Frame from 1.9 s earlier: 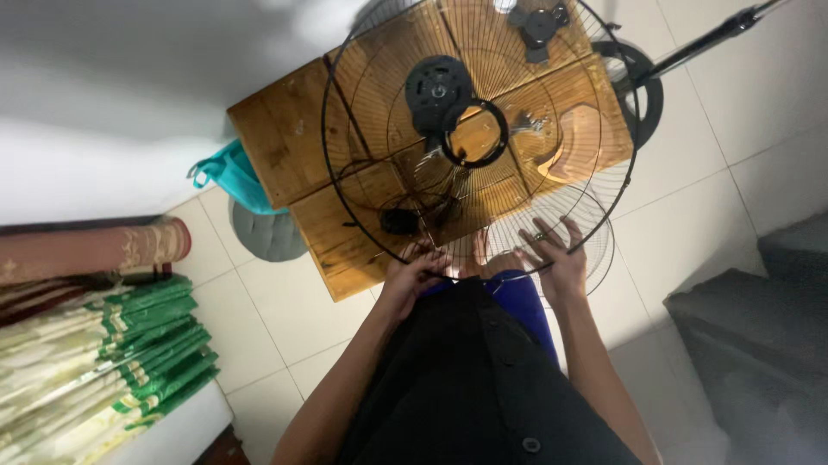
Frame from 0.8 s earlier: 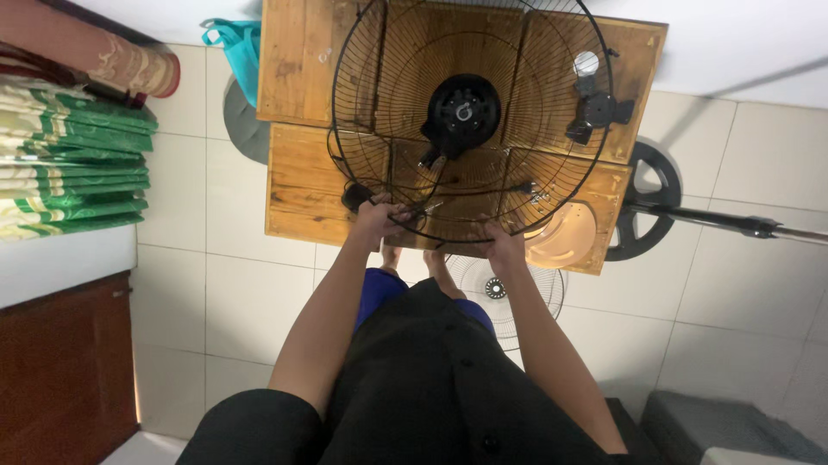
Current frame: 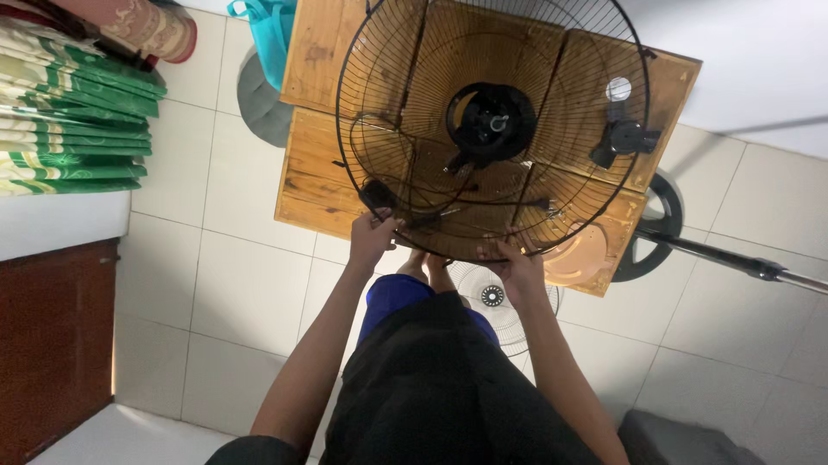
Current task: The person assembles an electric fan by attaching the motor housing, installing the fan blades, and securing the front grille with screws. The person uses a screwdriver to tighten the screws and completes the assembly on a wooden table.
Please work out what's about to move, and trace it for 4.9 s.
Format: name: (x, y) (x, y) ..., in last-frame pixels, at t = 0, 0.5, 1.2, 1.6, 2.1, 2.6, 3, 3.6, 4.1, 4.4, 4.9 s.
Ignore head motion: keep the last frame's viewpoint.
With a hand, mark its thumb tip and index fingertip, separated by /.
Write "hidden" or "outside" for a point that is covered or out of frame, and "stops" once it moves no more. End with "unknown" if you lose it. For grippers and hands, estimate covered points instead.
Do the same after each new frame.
black wire fan grille: (490, 119) (509, 116) (501, 118) (501, 117) (508, 110) (507, 113) (508, 113) (511, 115) (511, 115) (513, 114) (509, 121)
left hand: (396, 219)/(393, 213) (405, 193)/(404, 174) (400, 201)/(398, 178) (400, 200)/(398, 176) (406, 186)/(400, 176) (407, 186)/(401, 176) (405, 184)/(402, 177) (405, 188)/(402, 178) (407, 188)/(404, 178) (408, 187)/(405, 176) (405, 169)/(376, 146)
right hand: (503, 244)/(500, 233) (505, 240)/(514, 226) (500, 238)/(503, 228) (499, 238)/(498, 233) (520, 242)/(521, 236) (518, 238)/(519, 234) (520, 237)/(521, 234) (520, 238)/(521, 235) (523, 238)/(524, 233) (522, 239)/(522, 235) (554, 252)/(543, 254)

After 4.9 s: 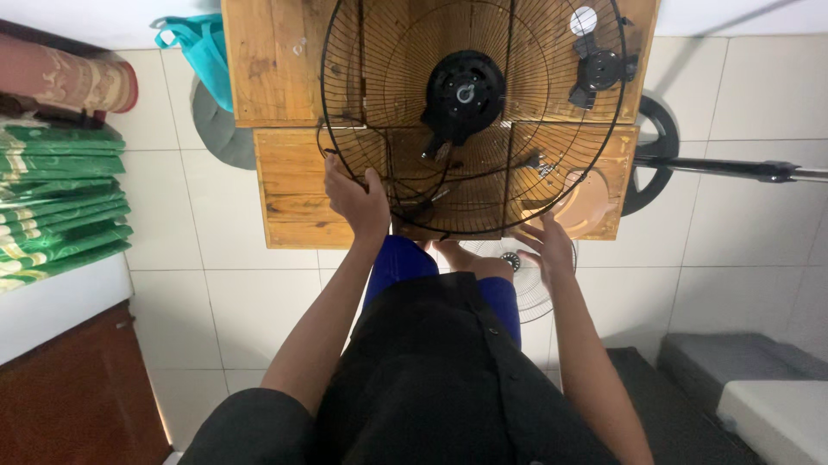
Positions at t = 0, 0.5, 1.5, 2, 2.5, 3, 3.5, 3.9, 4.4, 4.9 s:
black wire fan grille: (470, 89) (482, 90) (485, 74) (489, 75) (491, 75) (497, 73) (493, 76) (496, 78) (496, 80) (501, 73)
left hand: (372, 172)/(334, 155) (475, 106)/(460, 70) (481, 116)/(466, 85) (485, 117)/(470, 84) (487, 114)/(472, 83) (491, 114)/(476, 81) (486, 114)/(472, 81) (487, 114)/(476, 80) (487, 112)/(474, 80) (489, 109)/(474, 72)
right hand: (550, 215)/(540, 218) (602, 213)/(603, 203) (589, 172)/(593, 162) (587, 166)/(599, 156) (593, 162)/(594, 158) (590, 167)/(598, 159) (578, 166)/(582, 159) (583, 169)/(577, 161) (577, 173)/(576, 170) (617, 186)/(618, 182)

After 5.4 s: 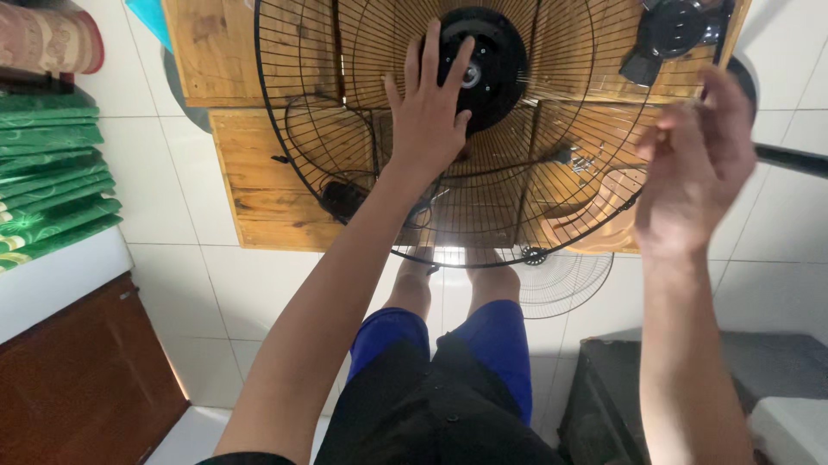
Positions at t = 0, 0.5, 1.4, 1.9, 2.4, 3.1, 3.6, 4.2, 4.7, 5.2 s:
black wire fan grille: (479, 70) (475, 61) (472, 68) (469, 63) (467, 58) (468, 60) (433, 68) stops
black-handled screwdriver: (426, 201) (426, 201) (426, 201) (426, 201) (426, 201) (426, 201) (426, 201) (425, 200) (390, 241) (367, 263)
small silver screw: (700, 93) (481, 82) (466, 86) (454, 80) (450, 75) (447, 77) (458, 87) (425, 108) stops
left hand: (464, 110)/(469, 43) (464, 109)/(460, 47) (470, 112)/(461, 47) (468, 110)/(459, 44) (468, 112)/(459, 45) (470, 113)/(459, 46) (266, 199)/(252, 190) (411, 215)/(405, 211) (387, 259)/(374, 265) (348, 321)/(354, 323)
right hand: (678, 112)/(698, 77) (505, 87)/(508, 80) (498, 90)/(500, 90) (493, 91)/(493, 87) (491, 86)/(494, 88) (490, 93)/(496, 90) (498, 95)/(504, 91) (523, 125)/(535, 96) (507, 239)/(514, 220) (378, 275)/(376, 290)

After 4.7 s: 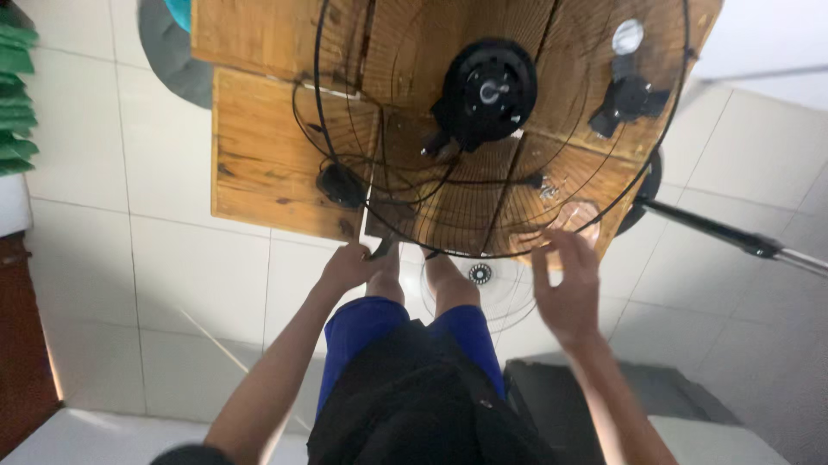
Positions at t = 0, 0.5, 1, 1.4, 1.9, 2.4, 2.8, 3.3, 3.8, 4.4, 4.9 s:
black-handled screwdriver: (386, 244) (406, 255) (559, 174) (539, 168) (538, 160) (535, 145) (539, 142) (544, 141) (550, 155) (545, 152) (554, 154)
small silver screw: (515, 119) (515, 119) (515, 119) (509, 130) (507, 128) (488, 131) (474, 127) stops
left hand: (386, 260)/(368, 265) (403, 305)/(398, 309) (497, 155)/(495, 128) (502, 133)/(503, 120) (502, 128)/(506, 120) (502, 133)/(502, 119) stops
right hand: (537, 247)/(546, 231) (427, 266)/(410, 282) (554, 186)/(558, 188) (538, 179)/(547, 177) (539, 173)/(548, 182) (535, 135)/(562, 134) (537, 162)/(564, 164) (536, 161)/(556, 147) (526, 166)/(547, 159) (531, 166)/(549, 160) (558, 175)/(556, 157)

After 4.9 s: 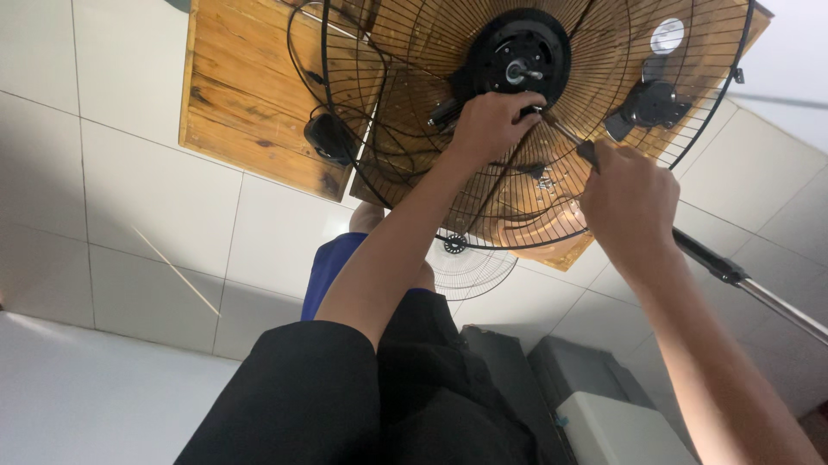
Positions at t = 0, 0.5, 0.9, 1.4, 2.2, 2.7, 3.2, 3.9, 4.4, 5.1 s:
black-handled screwdriver: (583, 147) (581, 132) (579, 135) (578, 126) (575, 128) (569, 128) (568, 130) (572, 119) (574, 129) (582, 123)
left hand: (541, 117)/(544, 98) (537, 115)/(535, 101) (535, 121)/(528, 82) (539, 114)/(541, 95) (540, 112)/(537, 101) (539, 114)/(540, 104) (537, 113)/(534, 105) (540, 118)/(537, 105) (537, 117)/(533, 103) (541, 112)/(543, 99)
right hand: (598, 174)/(598, 154) (587, 144)/(580, 126) (592, 153)/(587, 133) (587, 138)/(589, 136) (566, 144)/(596, 121) (553, 134)/(598, 108) (563, 146)/(599, 119) (568, 127)/(602, 131) (575, 135)/(604, 154) (577, 126)/(609, 111)

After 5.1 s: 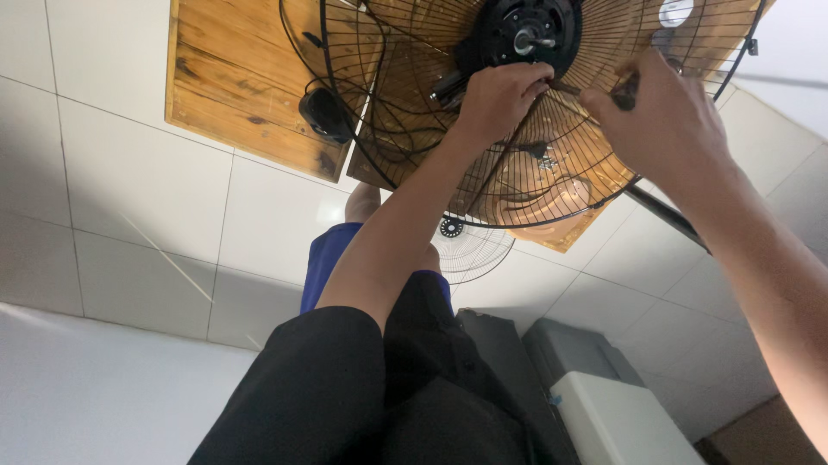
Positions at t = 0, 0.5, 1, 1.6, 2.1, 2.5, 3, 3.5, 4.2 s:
black-handled screwdriver: (595, 97) (595, 90) (587, 88) (598, 101) (596, 102) (616, 107) (616, 106) (646, 118) (622, 119)
left hand: (549, 87)/(552, 73) (562, 102)/(564, 67) (565, 106)/(580, 69) (576, 110)/(597, 88) (594, 111)/(611, 97) (588, 124)/(617, 88) (602, 114)/(611, 101) (623, 120)/(642, 92) (597, 121)/(611, 99)
right hand: (590, 101)/(625, 84) (613, 76)/(602, 88) (584, 89)/(612, 107) (592, 104)/(619, 96) (586, 122)/(614, 116) (599, 130)/(624, 98) (628, 131)/(644, 96) (667, 142)/(703, 97) (635, 134)/(649, 97)

